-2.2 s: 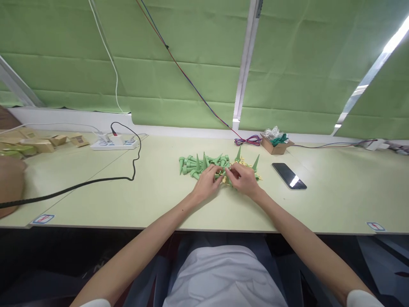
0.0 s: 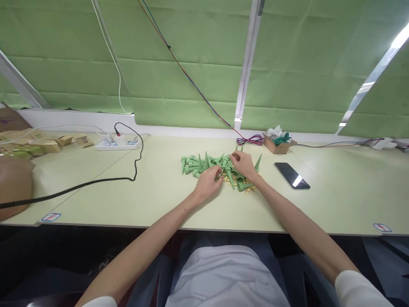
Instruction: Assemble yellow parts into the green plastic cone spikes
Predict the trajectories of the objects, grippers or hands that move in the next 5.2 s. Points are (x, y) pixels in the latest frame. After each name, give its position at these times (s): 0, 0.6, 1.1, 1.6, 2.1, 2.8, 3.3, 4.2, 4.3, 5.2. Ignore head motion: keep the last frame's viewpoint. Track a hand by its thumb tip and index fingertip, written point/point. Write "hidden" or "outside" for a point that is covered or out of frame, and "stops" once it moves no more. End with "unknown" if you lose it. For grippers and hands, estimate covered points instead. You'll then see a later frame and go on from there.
green plastic cone spike: hidden hidden hidden (227, 163) (222, 161) (220, 171) (224, 191) (221, 192) (220, 192) (222, 188)
left hand: (221, 176)/(222, 175) (225, 179)/(223, 182) (225, 179)/(223, 182) (225, 176)/(223, 181) (221, 163)/(213, 159) (216, 161)/(214, 167) (225, 179)/(222, 184) (222, 178)/(223, 180) (223, 178)/(222, 180) (218, 176)/(220, 179)
right hand: (230, 155)/(231, 159) (228, 164)/(229, 169) (230, 161)/(233, 168) (237, 155)/(237, 164) (237, 155)/(237, 166) (227, 171)/(228, 176) (227, 180)/(225, 179) (225, 179)/(225, 181) (225, 178)/(224, 180) (227, 166)/(227, 170)

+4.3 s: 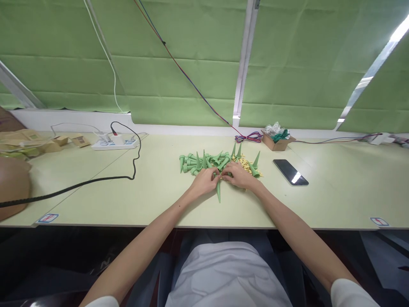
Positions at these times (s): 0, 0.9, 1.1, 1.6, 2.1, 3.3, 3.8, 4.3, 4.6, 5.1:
green plastic cone spike: (219, 190) (220, 186) (220, 187) (219, 187) (219, 186) (220, 190) (218, 177) stops
left hand: (221, 176)/(220, 178) (216, 174)/(218, 177) (215, 174)/(219, 176) (220, 166)/(220, 170) (220, 166)/(221, 173) (223, 175)/(218, 181) (218, 164)/(216, 169) stops
right hand: (223, 176)/(222, 178) (225, 164)/(225, 168) (226, 162)/(226, 167) (224, 165)/(225, 169) (223, 166)/(222, 166) (226, 162)/(226, 165) (223, 165)/(225, 171) stops

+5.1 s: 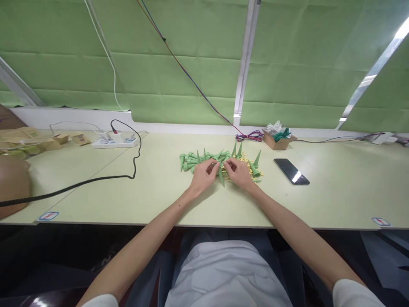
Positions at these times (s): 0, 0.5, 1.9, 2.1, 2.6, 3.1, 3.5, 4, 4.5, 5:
green plastic cone spike: (221, 175) (223, 171) (223, 168) (223, 167) (219, 158) (220, 161) (223, 159) (223, 164) (224, 167) (226, 171)
right hand: (224, 163)/(226, 169) (226, 161)/(227, 168) (227, 159)/(226, 163) (227, 159)/(226, 164) (226, 159)/(226, 164) (226, 159)/(225, 164) (231, 156)/(230, 162) (228, 159)/(226, 163) stops

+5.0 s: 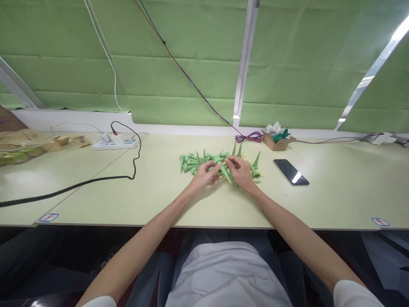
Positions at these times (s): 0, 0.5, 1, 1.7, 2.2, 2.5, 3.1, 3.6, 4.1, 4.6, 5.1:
green plastic cone spike: (226, 172) (225, 170) (225, 169) (222, 161) (219, 166) (221, 169) (218, 159) (220, 162) (222, 163) (221, 166) (226, 173)
left hand: (223, 164)/(217, 171) (224, 168)/(219, 160) (224, 168)/(220, 161) (220, 163)/(217, 161) (219, 158)/(221, 171) (221, 163)/(221, 170) (226, 168)/(220, 172) (223, 170)/(223, 165) (219, 166)/(218, 162) (221, 160)/(223, 173) (224, 164)/(221, 174)
right hand: (227, 160)/(225, 164) (226, 161)/(225, 165) (226, 160)/(227, 168) (229, 158)/(230, 166) (226, 161)/(226, 167) (226, 161)/(226, 168) (226, 161)/(230, 170) (226, 161)/(234, 170) (228, 158)/(231, 168) (227, 160)/(227, 167) (226, 160)/(227, 167)

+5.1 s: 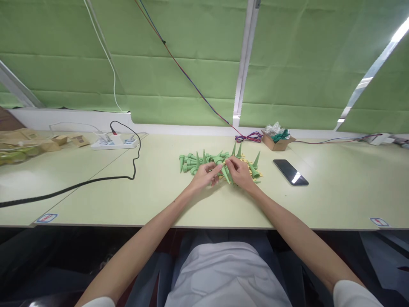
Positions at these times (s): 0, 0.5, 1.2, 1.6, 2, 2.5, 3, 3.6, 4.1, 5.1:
green plastic cone spike: (226, 173) (225, 171) (221, 165) (220, 167) (220, 163) (218, 159) (221, 162) (221, 168) (223, 172) (222, 167)
left hand: (224, 165)/(220, 174) (225, 168)/(219, 169) (220, 169)/(224, 163) (216, 170)/(221, 160) (218, 160)/(219, 171) (226, 170)/(219, 170) (224, 170)/(222, 162) (222, 161)/(221, 171) (225, 166)/(220, 170) (220, 170)/(224, 164)

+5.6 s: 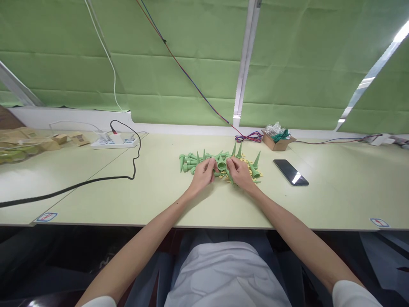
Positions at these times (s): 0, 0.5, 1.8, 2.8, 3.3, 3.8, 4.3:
left hand: (216, 159)/(217, 169) (223, 163)/(221, 171) (219, 159)/(219, 170) (225, 169)/(221, 164) (223, 168)/(220, 163) (220, 160)/(221, 169) (226, 168)/(220, 170)

